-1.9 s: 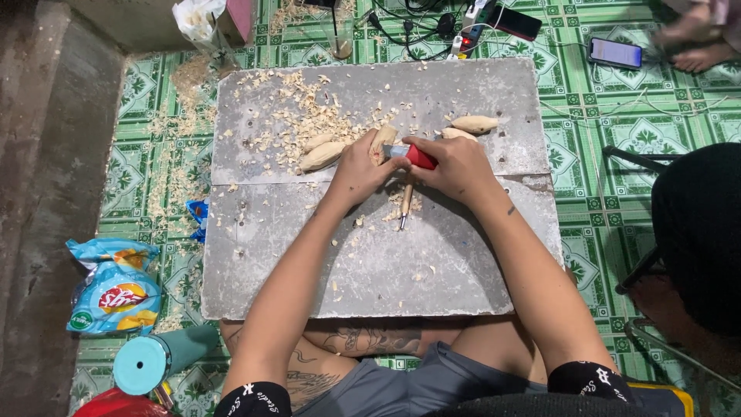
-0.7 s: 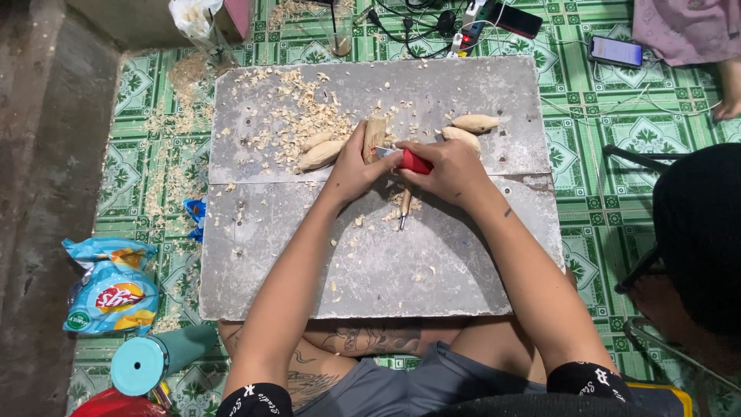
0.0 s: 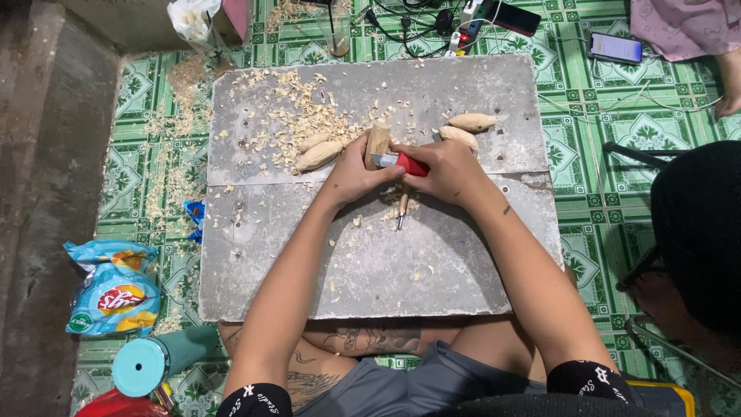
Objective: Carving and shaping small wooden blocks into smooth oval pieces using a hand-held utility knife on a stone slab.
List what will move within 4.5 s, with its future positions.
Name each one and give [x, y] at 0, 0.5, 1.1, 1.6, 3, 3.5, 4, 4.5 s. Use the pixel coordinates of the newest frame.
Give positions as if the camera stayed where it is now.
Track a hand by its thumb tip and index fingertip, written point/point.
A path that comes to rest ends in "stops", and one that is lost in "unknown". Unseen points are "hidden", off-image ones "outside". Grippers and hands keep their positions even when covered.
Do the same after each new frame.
red utility knife: [408, 163] [407, 161] [411, 147] [409, 162] [415, 138] [411, 157] [411, 161] [413, 155]
left hand: [402, 173]/[387, 150] [405, 175]/[387, 156] [405, 152]/[383, 148] [402, 173]/[389, 145] [403, 138]/[382, 147] [404, 161]/[385, 146] [404, 168]/[396, 150] [409, 159]/[384, 155]
right hand: [403, 177]/[396, 148] [400, 169]/[399, 145] [406, 159]/[406, 128] [404, 174]/[400, 146] [409, 151]/[410, 121] [403, 171]/[400, 143] [405, 174]/[402, 147] [404, 167]/[402, 140]

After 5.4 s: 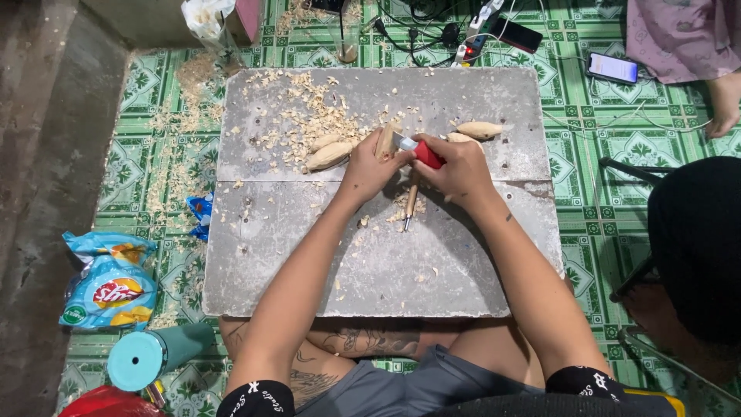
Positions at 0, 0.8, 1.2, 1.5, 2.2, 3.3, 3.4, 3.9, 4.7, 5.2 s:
left hand: [420, 155]/[392, 155] [411, 173]/[401, 149] [420, 163]/[392, 159] [419, 157]/[392, 158] [420, 170]/[400, 158] [423, 158]/[391, 160] [421, 150]/[388, 158] [420, 149]/[393, 149] [425, 154]/[388, 159] [422, 155]/[388, 156]
right hand: [418, 163]/[417, 137] [412, 179]/[411, 152] [416, 171]/[415, 141] [415, 167]/[415, 138] [418, 178]/[416, 148] [416, 167]/[416, 137] [418, 163]/[418, 132] [418, 157]/[420, 127] [419, 166]/[417, 135] [418, 164]/[417, 133]

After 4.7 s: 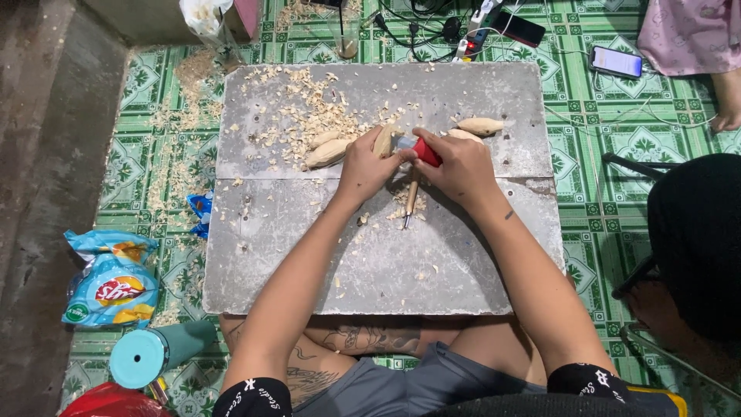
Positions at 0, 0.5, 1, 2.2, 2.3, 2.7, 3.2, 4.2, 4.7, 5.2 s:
left hand: [423, 150]/[387, 155] [420, 151]/[387, 153] [417, 163]/[391, 158] [420, 162]/[392, 158] [420, 160]/[390, 159] [417, 148]/[385, 154] [407, 145]/[399, 137] [421, 158]/[393, 147] [417, 143]/[385, 144] [414, 159]/[396, 142]
right hand: [418, 162]/[416, 131] [417, 160]/[416, 129] [413, 169]/[411, 140] [414, 167]/[411, 137] [415, 165]/[412, 134] [421, 149]/[425, 119] [417, 167]/[414, 137] [413, 166]/[412, 138] [415, 156]/[419, 129] [415, 169]/[414, 142]

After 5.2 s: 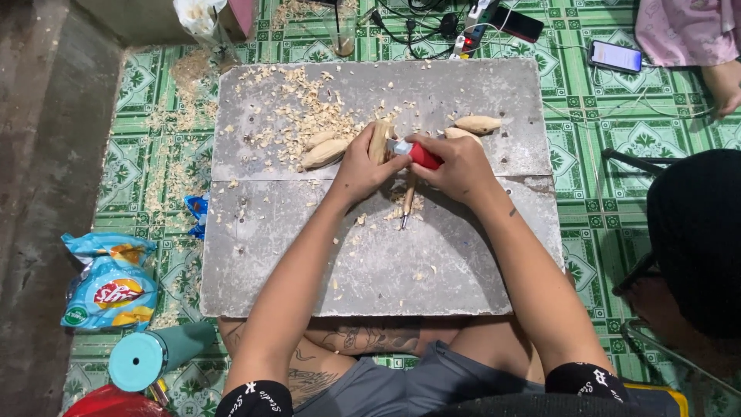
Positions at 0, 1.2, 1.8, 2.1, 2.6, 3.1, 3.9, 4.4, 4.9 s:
left hand: [412, 158]/[395, 140] [418, 156]/[388, 152] [414, 144]/[383, 146] [415, 151]/[392, 144] [413, 175]/[398, 155] [417, 165]/[386, 160] [411, 145]/[380, 153] [411, 166]/[390, 154] [414, 160]/[386, 157]
right hand: [413, 168]/[412, 140] [413, 164]/[415, 136] [414, 157]/[420, 133] [412, 158]/[415, 132] [412, 177]/[410, 150] [408, 167]/[411, 144] [414, 155]/[422, 128] [414, 170]/[413, 143] [410, 165]/[414, 137]

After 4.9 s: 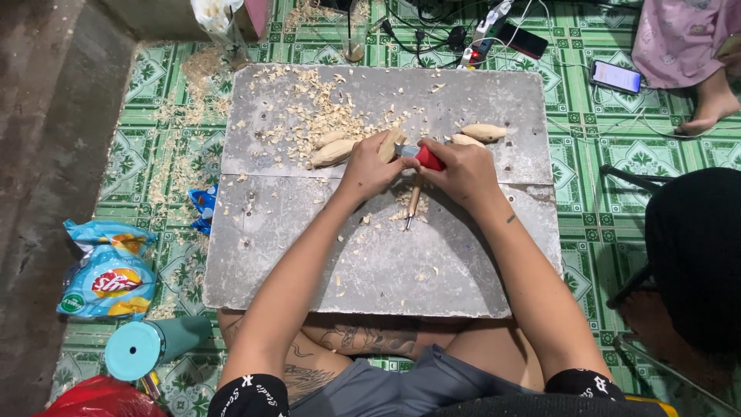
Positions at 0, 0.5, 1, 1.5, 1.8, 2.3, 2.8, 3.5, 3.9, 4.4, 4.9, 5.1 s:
pale wooden block: [391, 145] [384, 140] [393, 147] [386, 141] [389, 146] [397, 149] [393, 176] [417, 239] [386, 224] [359, 265] stops
red utility knife: [426, 158] [427, 148] [425, 160] [428, 147] [433, 147] [437, 154] [475, 207] [521, 261] [525, 269] [543, 289] [525, 269] [529, 268]
left hand: [423, 163]/[395, 159] [420, 149]/[392, 155] [420, 160]/[403, 157] [417, 147]/[391, 156] [419, 156]/[398, 157] [415, 151]/[402, 150] [399, 176]/[383, 174] [405, 238]/[404, 218] [380, 223]/[374, 208] [341, 259]/[329, 232] [275, 250]/[290, 279] [272, 260]/[299, 281]
right hand: [418, 168]/[423, 141] [423, 160]/[429, 136] [420, 170]/[422, 145] [419, 158]/[427, 136] [424, 154]/[431, 132] [426, 163]/[434, 132] [458, 211]/[466, 167] [492, 244]/[507, 223] [497, 250]/[509, 231] [507, 278]/[523, 246] [506, 256]/[518, 230] [518, 250]/[515, 233]

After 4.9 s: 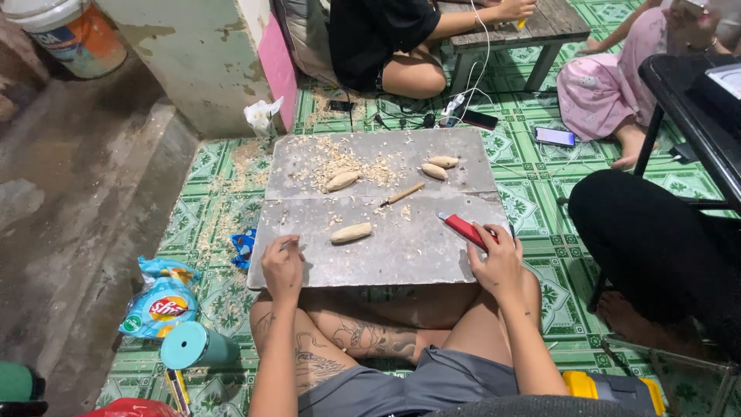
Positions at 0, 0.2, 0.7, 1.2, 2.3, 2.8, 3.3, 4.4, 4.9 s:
gray stone slab table: [379, 202] [373, 202] [374, 197] [378, 193] [377, 190] [376, 184] stops
left hand: [295, 235]/[304, 264] [292, 248]/[311, 265] [294, 238]/[306, 246] [297, 231]/[297, 230] stops
right hand: [467, 246]/[472, 225] [474, 238]/[469, 225] [486, 221]/[472, 230] [488, 225]/[480, 215] [482, 218]/[482, 232] [482, 219]/[483, 230] [479, 228]/[475, 217] unknown

